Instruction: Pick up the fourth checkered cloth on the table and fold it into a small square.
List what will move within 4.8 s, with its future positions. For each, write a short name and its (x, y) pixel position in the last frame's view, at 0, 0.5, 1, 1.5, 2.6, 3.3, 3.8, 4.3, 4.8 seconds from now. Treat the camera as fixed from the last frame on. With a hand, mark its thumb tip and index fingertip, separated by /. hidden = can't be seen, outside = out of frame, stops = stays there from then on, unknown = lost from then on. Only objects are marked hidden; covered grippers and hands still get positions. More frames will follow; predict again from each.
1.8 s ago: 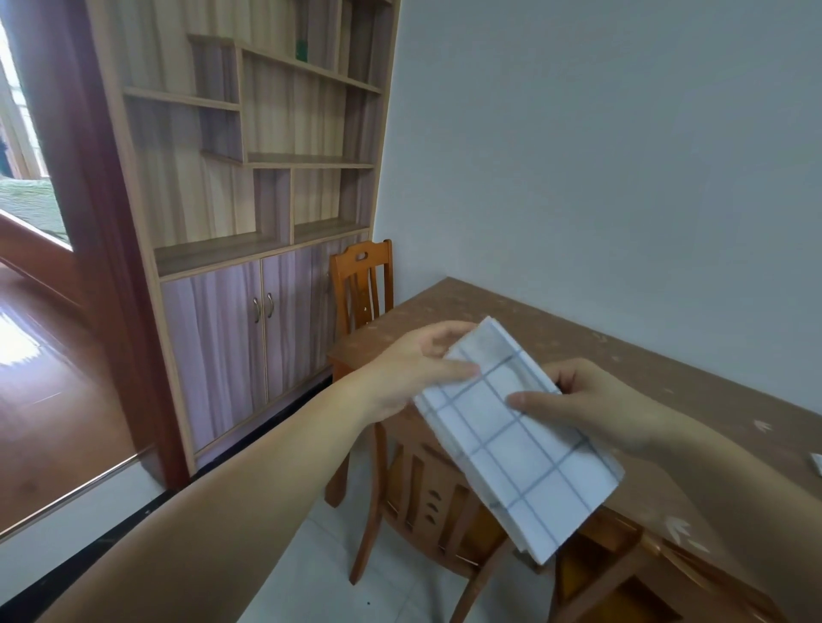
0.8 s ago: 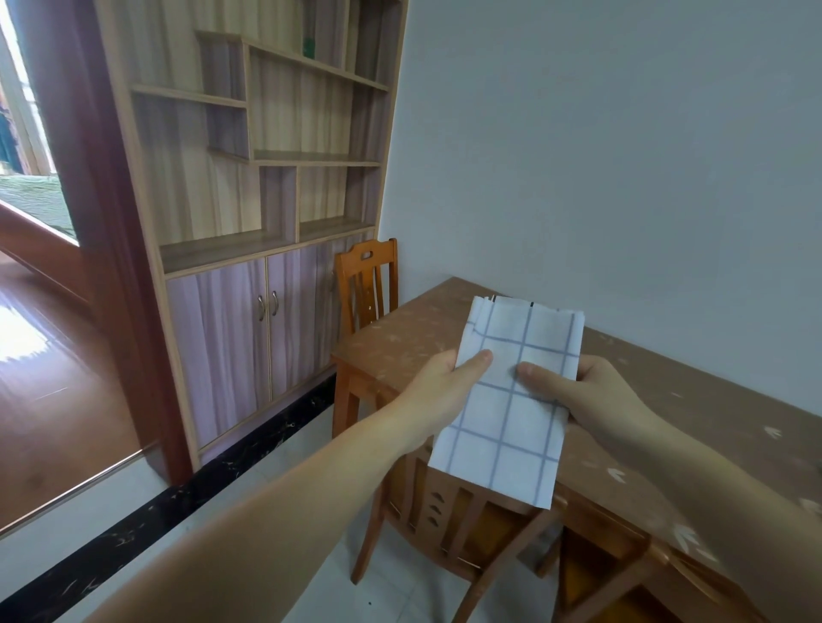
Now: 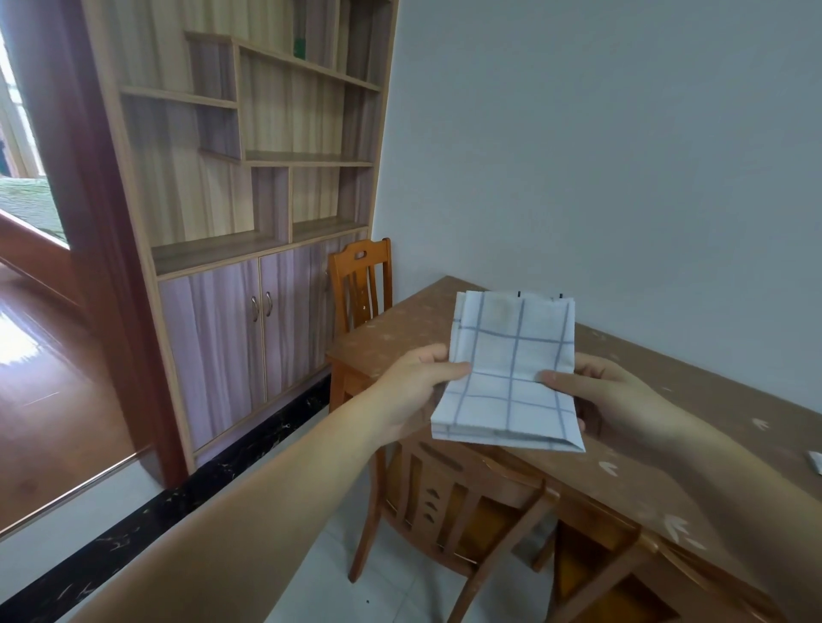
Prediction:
white checkered cloth: (510, 372) (492, 396) (516, 421) (532, 427) (450, 389) (421, 315) (344, 278) (371, 287) (403, 308)
left hand: (468, 368)/(485, 362) (459, 337)/(481, 368) (491, 370)/(506, 375) (504, 373)/(506, 398) (443, 345)/(442, 373) (407, 319)/(411, 330) (325, 280)/(327, 283) (356, 290)/(352, 298) (388, 313)/(385, 318)
right hand: (541, 381)/(516, 381) (555, 375)/(526, 390) (541, 363)/(529, 379) (526, 367)/(537, 406) (470, 363)/(460, 390) (418, 323)/(411, 333) (347, 280)/(345, 288) (368, 298)/(365, 304) (407, 318)/(403, 321)

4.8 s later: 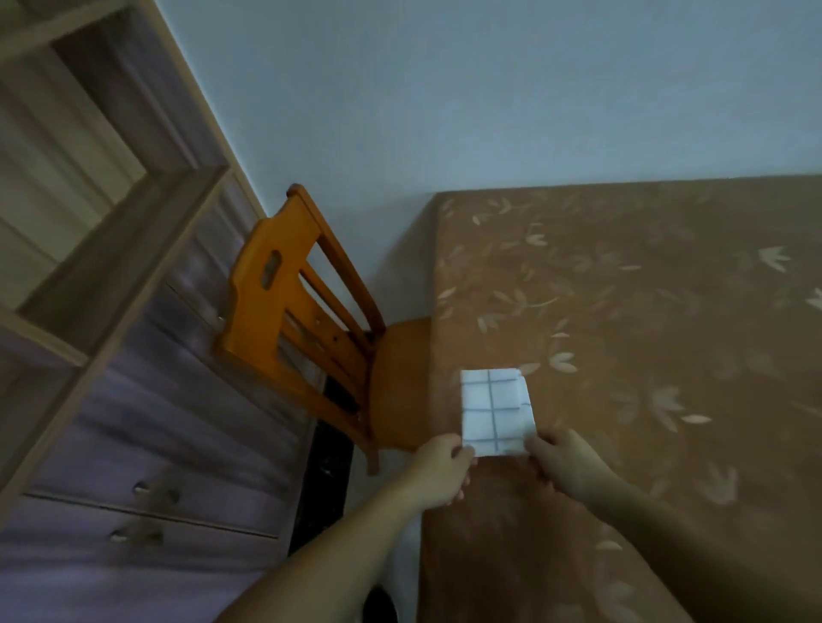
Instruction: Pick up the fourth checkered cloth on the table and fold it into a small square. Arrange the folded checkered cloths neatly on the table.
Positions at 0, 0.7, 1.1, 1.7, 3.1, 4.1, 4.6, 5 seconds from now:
white checkered cloth: (496, 411) (459, 322) stops
left hand: (470, 443)/(474, 465) (436, 337)/(431, 349) (438, 335)/(430, 347) (464, 379)/(458, 353) outside outside outside outside
right hand: (529, 439)/(531, 463) (486, 330)/(488, 343) (491, 329)/(489, 339) (553, 375)/(554, 375) outside outside outside outside

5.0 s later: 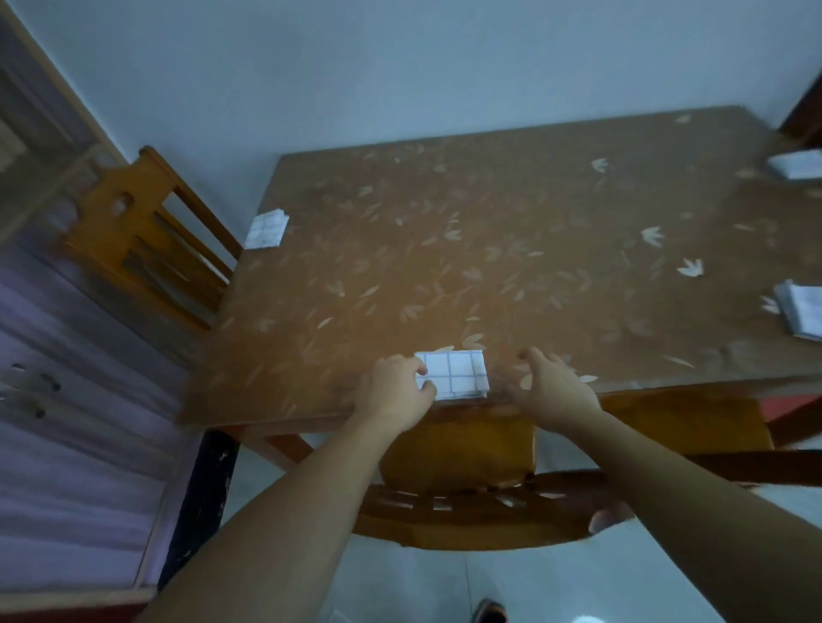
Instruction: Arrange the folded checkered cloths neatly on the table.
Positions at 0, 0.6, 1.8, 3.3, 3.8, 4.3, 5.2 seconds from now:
white checkered cloth: (803, 310) (803, 310) (803, 310) (767, 340) (785, 336) (776, 338) (776, 338)
left hand: (431, 379)/(426, 364) (767, 421)/(739, 378) outside (785, 366)/(771, 362) (812, 355)/(787, 345) outside outside
right hand: (499, 375)/(516, 351) outside outside outside/(810, 343) outside outside outside

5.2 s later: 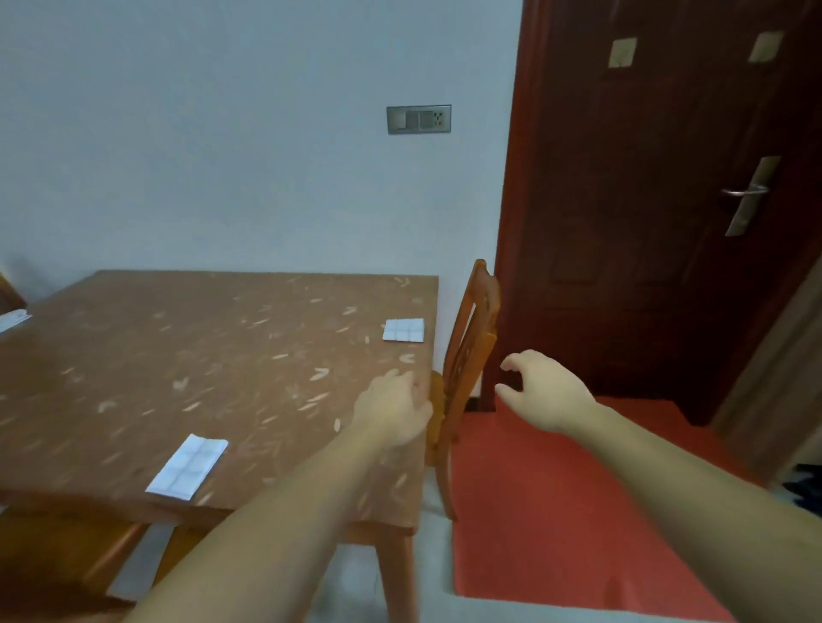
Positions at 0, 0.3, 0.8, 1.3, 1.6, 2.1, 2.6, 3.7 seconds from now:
left hand: (430, 398)/(423, 389) (447, 340)/(443, 337) (460, 302)/(448, 302) (440, 314)/(432, 321) (433, 330)/(421, 335) (412, 335)/(419, 341) (417, 337)/(426, 342) (421, 333)/(426, 342)
right hand: (497, 382)/(500, 369) (504, 319)/(503, 311) (498, 275)/(492, 275) (460, 293)/(452, 292) (437, 307)/(432, 309) (415, 321)/(423, 324) (421, 321)/(433, 317) (421, 320)/(433, 312)

